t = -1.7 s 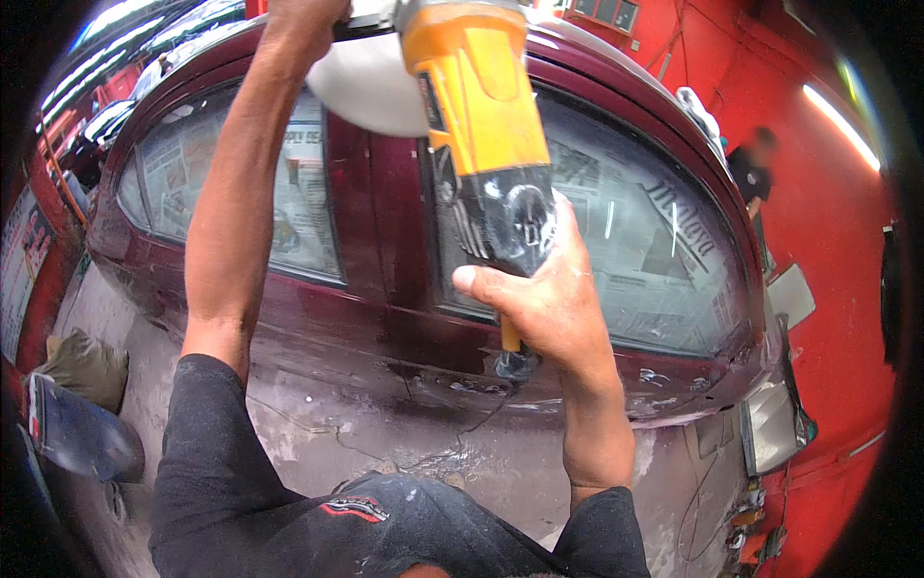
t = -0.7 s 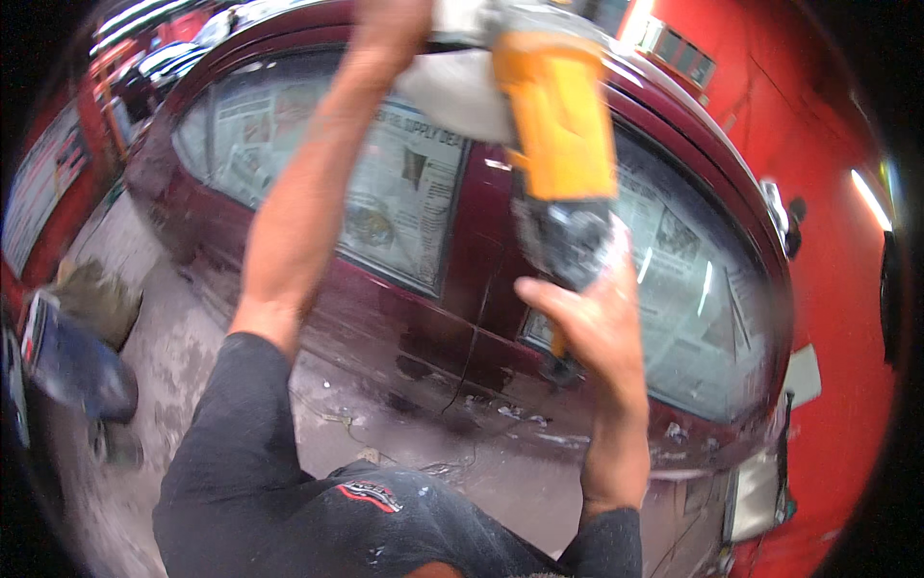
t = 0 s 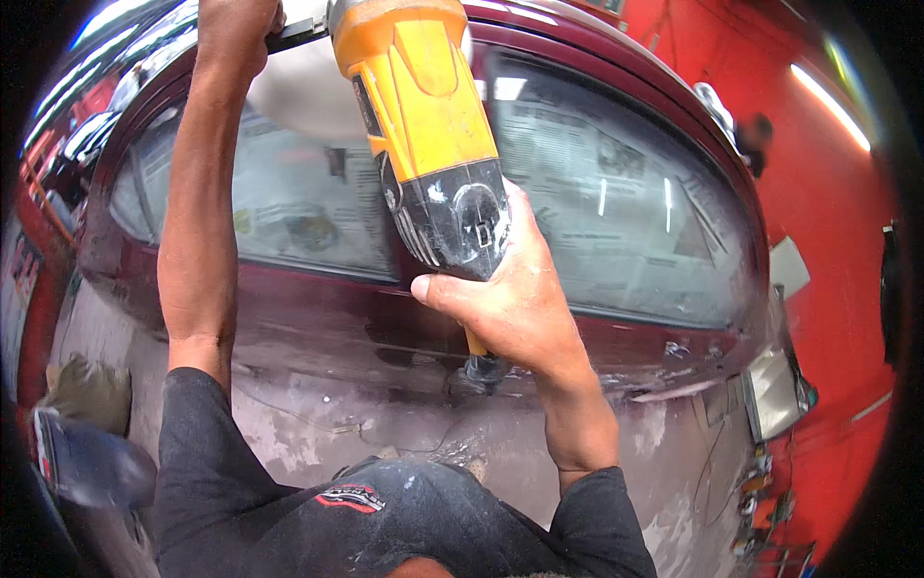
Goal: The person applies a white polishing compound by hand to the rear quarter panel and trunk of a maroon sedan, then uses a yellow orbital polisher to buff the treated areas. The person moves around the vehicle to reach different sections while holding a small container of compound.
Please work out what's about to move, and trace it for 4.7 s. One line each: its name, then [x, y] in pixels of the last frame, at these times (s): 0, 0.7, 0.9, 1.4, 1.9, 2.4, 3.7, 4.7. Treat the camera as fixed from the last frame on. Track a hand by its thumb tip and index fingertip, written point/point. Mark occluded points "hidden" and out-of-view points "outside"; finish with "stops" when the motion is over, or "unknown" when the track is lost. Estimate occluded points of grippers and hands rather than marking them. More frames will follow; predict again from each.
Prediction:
yellow orbital polisher with white pad: [416, 94] [720, 218] [708, 204] [414, 153] [412, 393] [491, 421] [493, 395] [486, 191]
left hand: outside [686, 71]/[682, 70] [667, 52]/[658, 51] [285, 23]/[289, 8] [379, 356]/[349, 362] [477, 394]/[464, 391] [481, 370]/[450, 388] [440, 77]/[392, 94]
right hand: [424, 282]/[471, 180] [669, 338]/[691, 303] [668, 330]/[691, 293] [418, 317]/[487, 225] [387, 492]/[439, 449] [451, 523]/[494, 494] [492, 511]/[529, 460] [461, 366]/[522, 290]

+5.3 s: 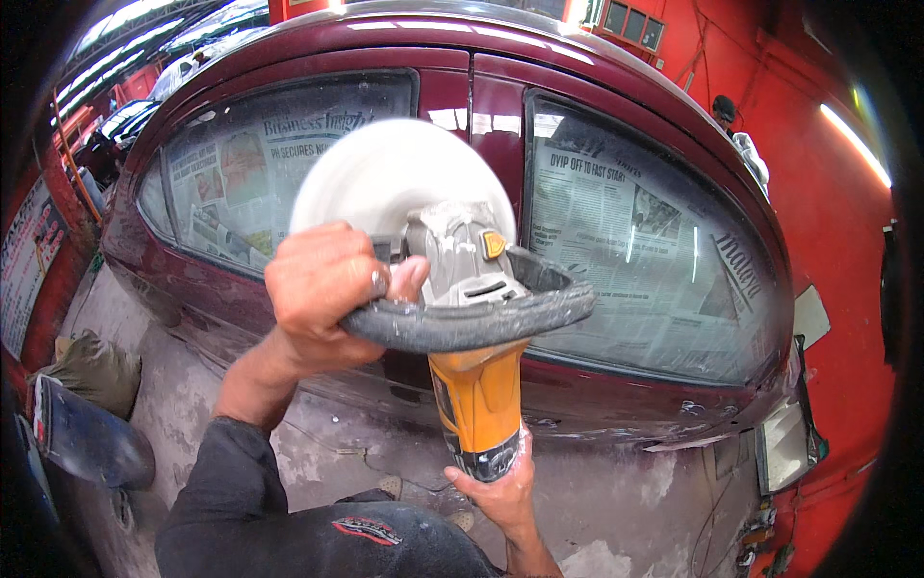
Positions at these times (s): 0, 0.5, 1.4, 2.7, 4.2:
yellow orbital polisher with white pad: [469, 325] [471, 287] [441, 221] [460, 238] [470, 290]
left hand: [419, 257]/[369, 295] [394, 199]/[357, 226] [366, 91]/[323, 115] [422, 122]/[363, 142] [417, 178]/[372, 194]
right hand: [447, 469]/[514, 406] [447, 438]/[514, 374] [414, 384]/[504, 325] [399, 401]/[474, 361] [454, 487]/[537, 428]

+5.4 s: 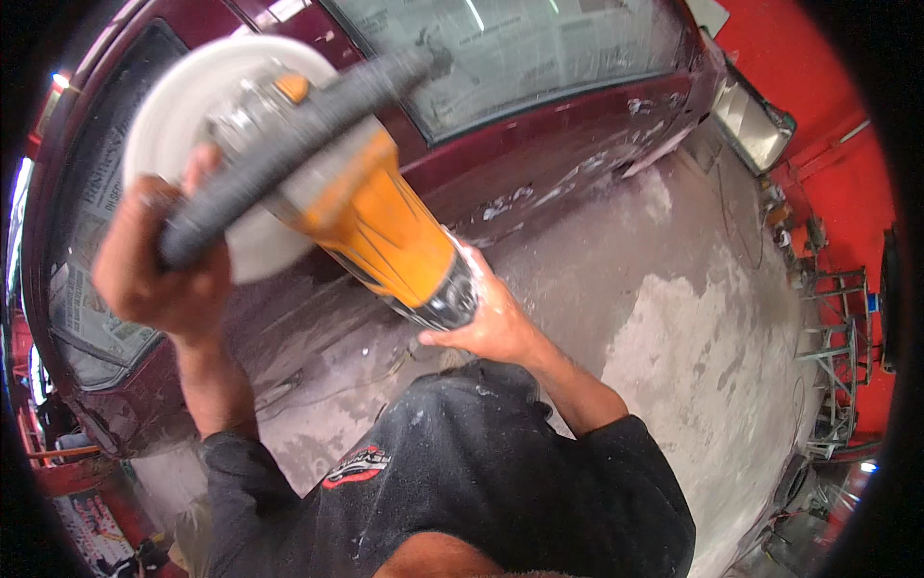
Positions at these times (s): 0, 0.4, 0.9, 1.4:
yellow orbital polisher with white pad: [332, 195] [468, 276] [568, 213] [516, 236]
left hand: [196, 167]/[171, 194] [460, 259]/[435, 292] [599, 198]/[593, 192] [529, 241]/[510, 250]
right hand: [421, 336]/[441, 225] [493, 378]/[512, 324] [542, 321]/[565, 293] [510, 331]/[534, 294]

